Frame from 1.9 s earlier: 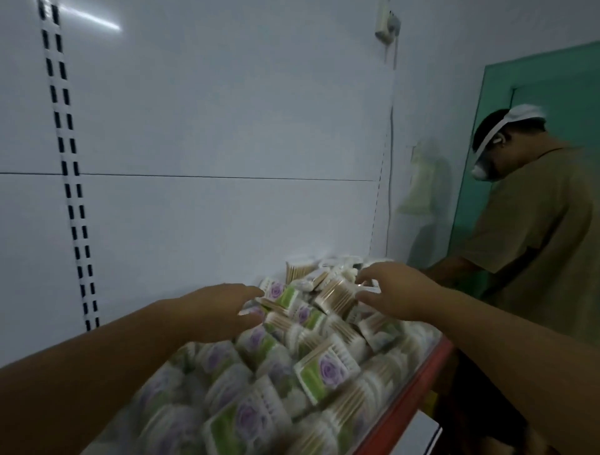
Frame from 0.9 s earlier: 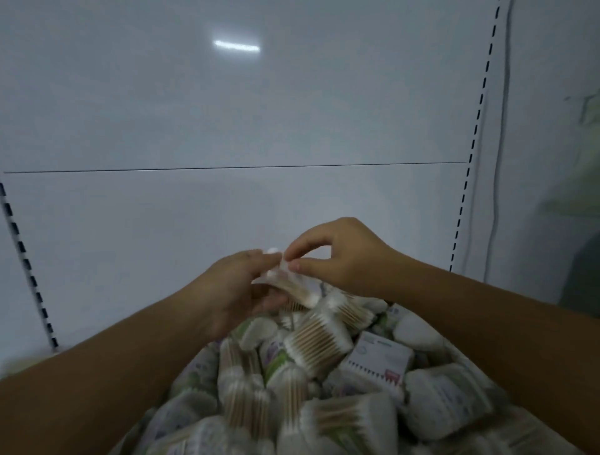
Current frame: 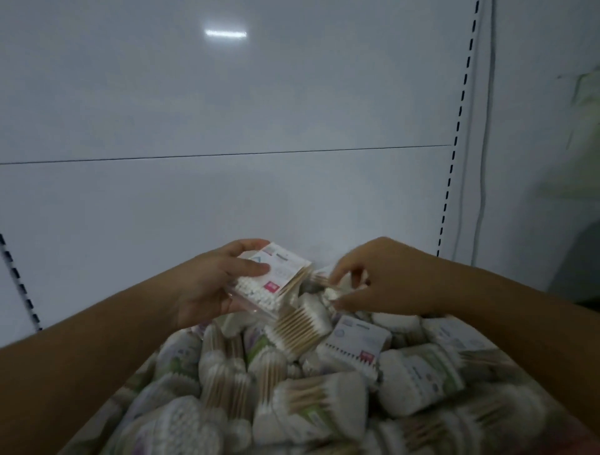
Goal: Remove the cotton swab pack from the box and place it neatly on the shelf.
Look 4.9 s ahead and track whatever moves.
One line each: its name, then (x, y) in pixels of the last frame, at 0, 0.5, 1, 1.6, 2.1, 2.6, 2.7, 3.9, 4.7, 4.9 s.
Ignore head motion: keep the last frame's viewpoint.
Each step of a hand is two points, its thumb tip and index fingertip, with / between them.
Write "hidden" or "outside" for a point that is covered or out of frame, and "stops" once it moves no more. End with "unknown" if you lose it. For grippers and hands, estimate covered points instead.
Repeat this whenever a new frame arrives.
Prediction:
white cotton swab packs with pink logo: (272, 276) (250, 281) outside hidden hidden hidden hidden hidden hidden outside
white cotton swab pack with pink logo: (355, 346) (349, 330) (11, 284) hidden hidden hidden hidden hidden hidden hidden
left hand: (268, 274)/(276, 250) (241, 278)/(254, 253) outside/(2, 268) unknown
right hand: (326, 305)/(320, 283) (347, 322)/(328, 298) (48, 286)/(53, 280) unknown

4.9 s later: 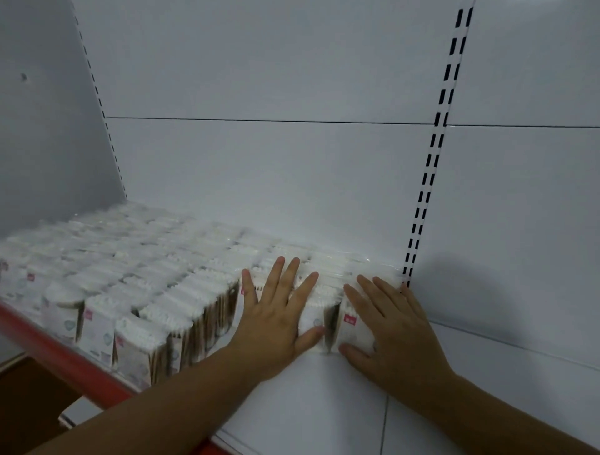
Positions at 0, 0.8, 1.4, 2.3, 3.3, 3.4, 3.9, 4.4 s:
white cotton swab packs with pink logo: (317, 320) (315, 315) (306, 313) hidden hidden hidden hidden hidden
left hand: (322, 322)/(311, 275) (321, 330)/(308, 288) (322, 320)/(304, 276) unknown
right hand: (342, 349)/(348, 290) (332, 337)/(342, 288) (527, 416)/(502, 338) unknown

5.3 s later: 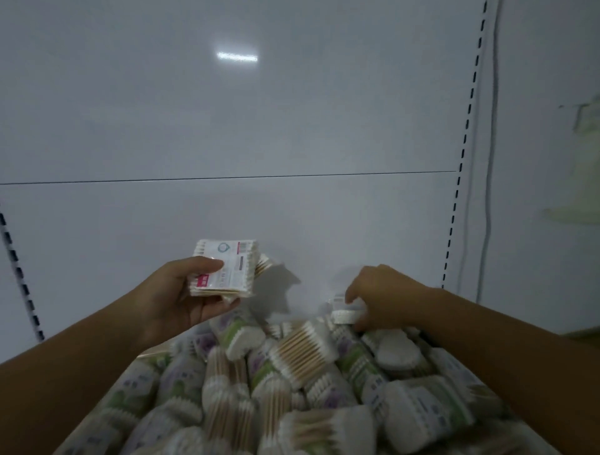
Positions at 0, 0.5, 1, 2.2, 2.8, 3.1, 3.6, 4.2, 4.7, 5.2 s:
white cotton swab pack with pink logo: (223, 268) (146, 293) outside hidden hidden hidden hidden hidden outside outside
white cotton swab pack with wooden sticks: (261, 265) hidden hidden hidden hidden hidden outside outside outside hidden
white cotton swab pack with pink logo: (348, 310) (258, 251) outside hidden hidden hidden hidden hidden hidden hidden
left hand: (220, 271)/(239, 268) (147, 298)/(155, 296) outside unknown
right hand: (352, 323)/(347, 303) (254, 261)/(255, 248) unknown

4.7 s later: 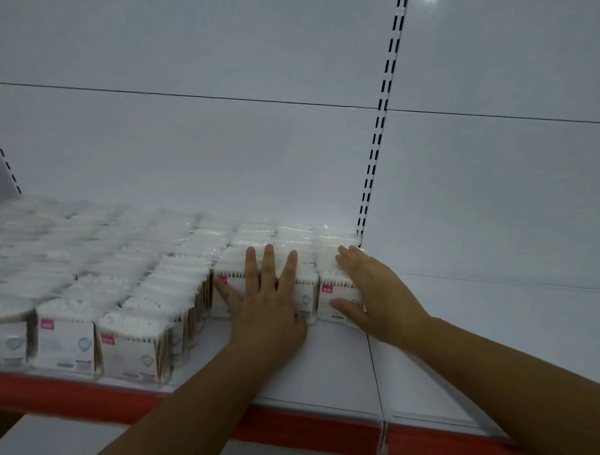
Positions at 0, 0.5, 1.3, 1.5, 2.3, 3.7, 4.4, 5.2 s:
left hand: (298, 303)/(287, 246) (306, 298)/(289, 245) outside outside outside outside outside outside
right hand: (331, 301)/(338, 252) (320, 312)/(329, 254) outside outside outside outside outside outside

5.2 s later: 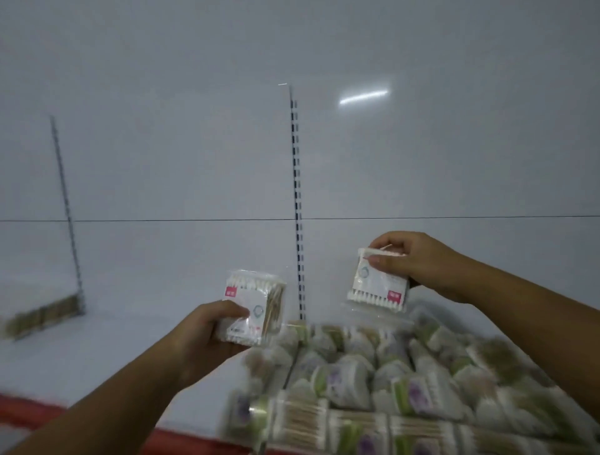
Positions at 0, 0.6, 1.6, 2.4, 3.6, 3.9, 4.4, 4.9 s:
stack of white cotton swab packs: (250, 309) outside outside outside outside outside outside outside
white cotton swab pack with pink logo: (380, 281) outside outside hidden outside outside outside outside
left hand: (248, 324)/(266, 310) outside outside outside outside outside outside outside
right hand: (368, 258)/(368, 255) outside outside outside outside outside outside outside

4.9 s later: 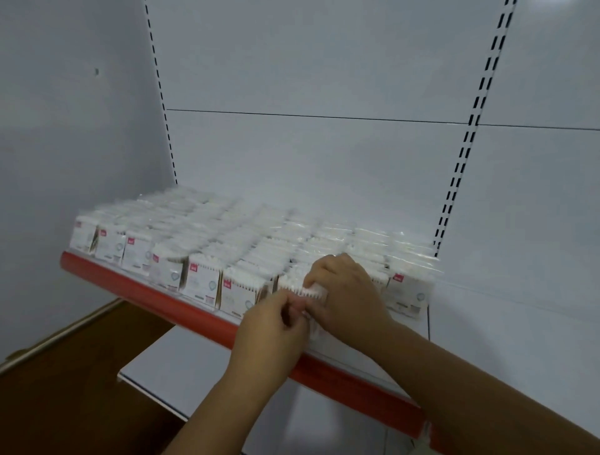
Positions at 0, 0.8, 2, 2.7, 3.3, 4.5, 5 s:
stack of white cotton swab packs: (298, 310) (300, 325) (292, 310) stops
row of white cotton swab packs: (411, 286) (411, 286) (411, 286) (410, 275) (415, 280) (367, 317) (352, 307)
left hand: (298, 309)/(309, 314) (278, 314)/(297, 308) (395, 339)/(389, 338) (442, 311)/(407, 287) (456, 317)/(420, 302) (417, 343)/(365, 345) (378, 333)/(326, 322)
right hand: (298, 299)/(307, 288) (315, 281)/(325, 272) (425, 285)/(434, 268) (425, 251)/(419, 256) (420, 254)/(421, 262) (373, 285)/(358, 266) (387, 274)/(373, 251)

